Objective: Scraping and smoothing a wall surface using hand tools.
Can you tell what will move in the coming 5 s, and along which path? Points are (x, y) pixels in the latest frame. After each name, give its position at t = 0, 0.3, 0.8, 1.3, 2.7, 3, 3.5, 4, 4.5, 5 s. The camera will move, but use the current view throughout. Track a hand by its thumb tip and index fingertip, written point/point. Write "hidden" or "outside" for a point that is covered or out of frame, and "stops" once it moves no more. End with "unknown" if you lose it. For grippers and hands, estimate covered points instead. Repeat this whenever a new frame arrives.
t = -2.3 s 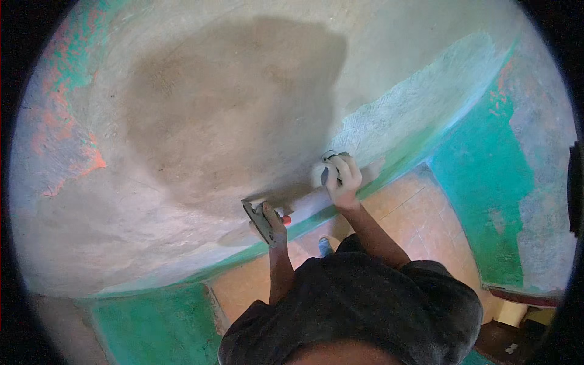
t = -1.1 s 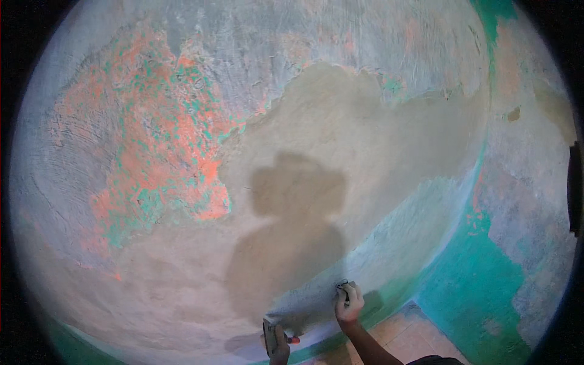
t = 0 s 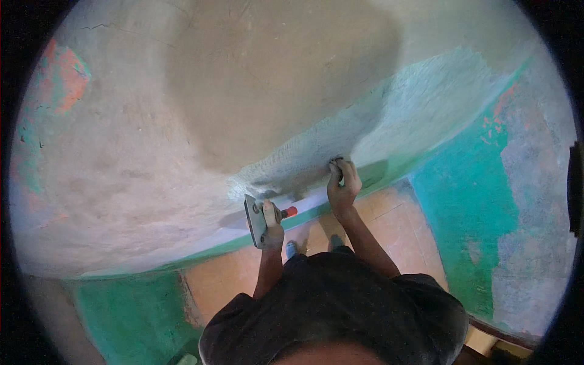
wall scraper with red and black handle: (261, 219) (260, 222) (279, 214) (293, 216) (297, 210) (305, 206) (300, 200) (314, 184) (322, 171) (326, 178)
folded piece of sandpaper: (337, 168) (363, 144) (390, 124) (400, 112) (348, 141) (342, 156) (369, 132) stops
left hand: (266, 200)/(264, 198) (265, 204)/(263, 206) (287, 198)/(289, 207) (301, 197)/(300, 203) (307, 208)/(304, 211) (311, 204)/(312, 207) (298, 198)/(306, 204) (315, 184)/(317, 190) (326, 174)/(324, 180) (328, 177)/(327, 187)
right hand: (339, 161)/(341, 161) (359, 142)/(362, 138) (388, 125)/(389, 122) (397, 116)/(396, 112) (343, 147)/(342, 144) (338, 159)/(339, 156) (361, 135)/(363, 132) stops

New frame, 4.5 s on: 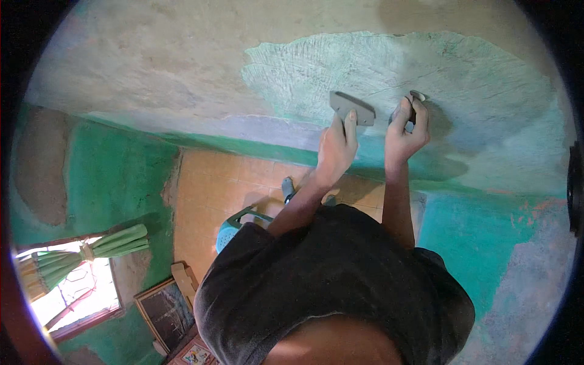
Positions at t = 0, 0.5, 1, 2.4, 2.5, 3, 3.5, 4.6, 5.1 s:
wall scraper with red and black handle: (349, 114) (350, 123) (335, 133) (245, 113) (245, 112) (247, 116) (241, 117) (242, 110) (243, 116)
folded piece of sandpaper: (414, 100) (414, 101) (409, 108) (324, 111) (320, 115) (300, 122) (323, 124) (397, 108) (402, 133)
left hand: (351, 118)/(347, 125) (352, 122)/(346, 133) (335, 133)/(329, 142) (246, 112)/(251, 123) (245, 111)/(251, 122) (246, 116)/(248, 133) (240, 114)/(242, 132) (236, 106)/(247, 120) (229, 110)/(248, 119)
right hand: (404, 101)/(407, 100) (404, 102)/(408, 100) (401, 109)/(403, 107) (319, 112)/(324, 108) (310, 115)/(313, 112) (300, 126)/(300, 122) (322, 124)/(324, 119) (397, 111)/(401, 111) (405, 133)/(406, 133)

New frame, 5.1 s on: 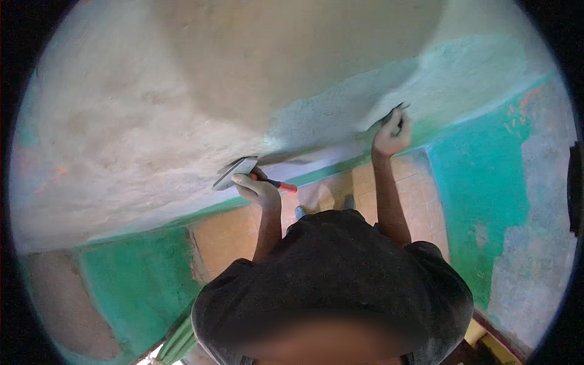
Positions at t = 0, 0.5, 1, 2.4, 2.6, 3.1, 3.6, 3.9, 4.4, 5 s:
wall scraper with red and black handle: (247, 174) (248, 171) (249, 171) (241, 174) (231, 184) (225, 183) (228, 183) (228, 185) (233, 182) (231, 189)
folded piece of sandpaper: (395, 113) (374, 133) (336, 118) (377, 101) (344, 121) (359, 129) (359, 125) (363, 121) (333, 131) (352, 129)
left hand: (232, 176)/(253, 174) (238, 172)/(244, 165) (243, 171)/(244, 164) (239, 172)/(248, 175) (230, 182)/(240, 186) (221, 180)/(233, 189) (224, 181)/(236, 189) (224, 182)/(237, 189) (229, 179)/(241, 186) (224, 185)/(236, 188)
right hand: (398, 112)/(398, 111) (379, 129)/(380, 127) (336, 123)/(339, 117) (376, 100)/(376, 99) (342, 120)/(343, 118) (358, 127)/(360, 126) (358, 125)/(359, 122) (361, 120)/(362, 116) (336, 133)/(334, 129) (349, 130)/(347, 128)

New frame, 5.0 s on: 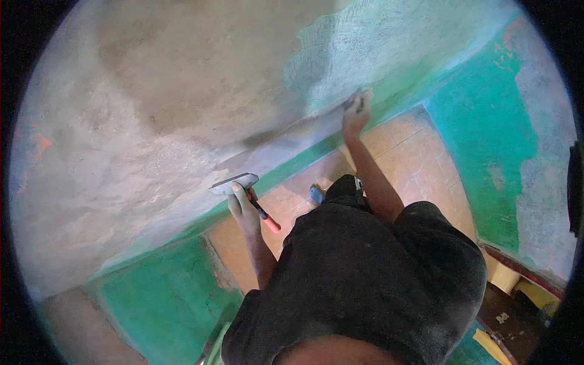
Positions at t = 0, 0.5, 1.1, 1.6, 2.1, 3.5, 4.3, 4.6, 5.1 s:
wall scraper with red and black handle: (243, 189) (244, 178) (252, 182) (252, 179) (242, 172) (245, 171) (282, 145) (295, 131) (299, 127)
folded piece of sandpaper: (355, 99) (358, 93) (333, 111) (323, 112) (321, 113) (330, 106) (376, 85) (388, 82) (395, 78)
left hand: (234, 186)/(248, 187) (242, 173)/(253, 175) (255, 173)/(255, 168) (254, 173)/(253, 164) (245, 166)/(243, 158) (249, 166)/(248, 158) (287, 140)/(285, 132) (302, 126)/(300, 114) (305, 121)/(302, 109)
right hand: (352, 99)/(349, 98) (359, 95)/(357, 93) (347, 102)/(345, 101) (331, 109)/(329, 109) (330, 112)/(327, 110) (335, 105)/(334, 105) (379, 82)/(376, 84) (391, 80)/(388, 82) (396, 77)/(394, 76)

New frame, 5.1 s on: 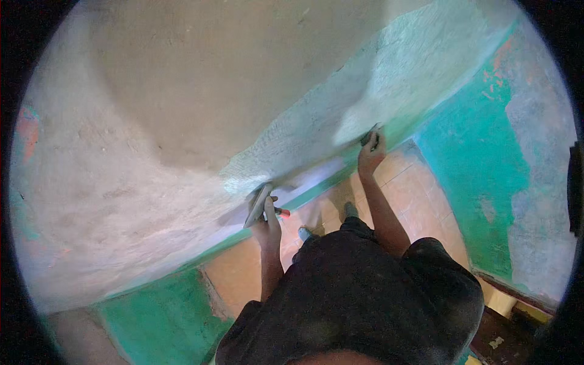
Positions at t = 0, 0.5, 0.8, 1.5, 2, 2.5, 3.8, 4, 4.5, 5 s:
wall scraper with red and black handle: (263, 205) (266, 209) (269, 209) (273, 206) (267, 210) (264, 206) (268, 206) (317, 193) (354, 186) (340, 184)
folded piece of sandpaper: (370, 136) (373, 132) (348, 148) (341, 156) (338, 159) (328, 166) (371, 125) (346, 152) (362, 176) (360, 180)
left hand: (268, 199)/(267, 187) (269, 201)/(265, 193) (271, 201)/(265, 195) (275, 198)/(272, 194) (270, 201)/(262, 191) (269, 198)/(264, 188) (270, 200)/(270, 193) (327, 187)/(330, 178) (366, 179)/(358, 167) (350, 187)/(352, 179)
right hand: (370, 135)/(369, 133) (371, 132)/(370, 130) (350, 148)/(348, 145) (346, 154)/(346, 150) (341, 156)/(341, 152) (333, 162)/(332, 157) (372, 123)/(370, 125) (355, 141)/(351, 140) (360, 165)/(354, 165) (352, 213)/(347, 202)

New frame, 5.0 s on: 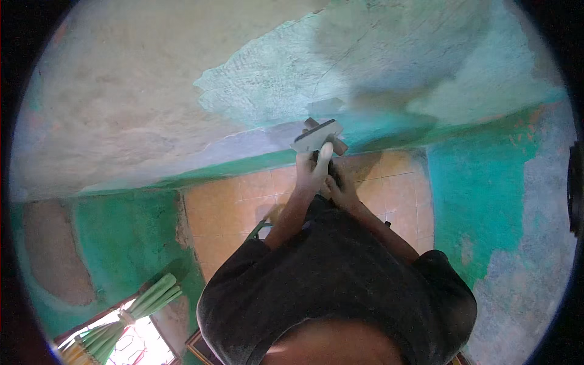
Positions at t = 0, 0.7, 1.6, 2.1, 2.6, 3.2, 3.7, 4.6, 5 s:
wall scraper with red and black handle: (320, 145) (426, 122) (437, 94) (435, 95) (436, 95) (430, 94) (429, 92) (430, 93) (395, 101)
folded piece of sandpaper: (337, 145) (267, 126) (282, 123) (343, 114) (370, 104) (360, 101) (371, 74) (351, 105) (331, 90)
left hand: (323, 146)/(331, 141) (262, 124)/(249, 125) (281, 120)/(275, 119) (339, 116)/(340, 115) (364, 105)/(364, 104) (359, 99)/(357, 100) (372, 76)/(370, 79) (344, 101)/(341, 101) (329, 90)/(326, 89)
right hand: (324, 179)/(325, 168) (413, 131)/(407, 139) (425, 100)/(429, 93) (421, 99)/(421, 96) (419, 101)/(419, 100) (416, 100)/(417, 98) (417, 97)/(417, 96) (416, 99)/(417, 96) (396, 114)/(394, 112)

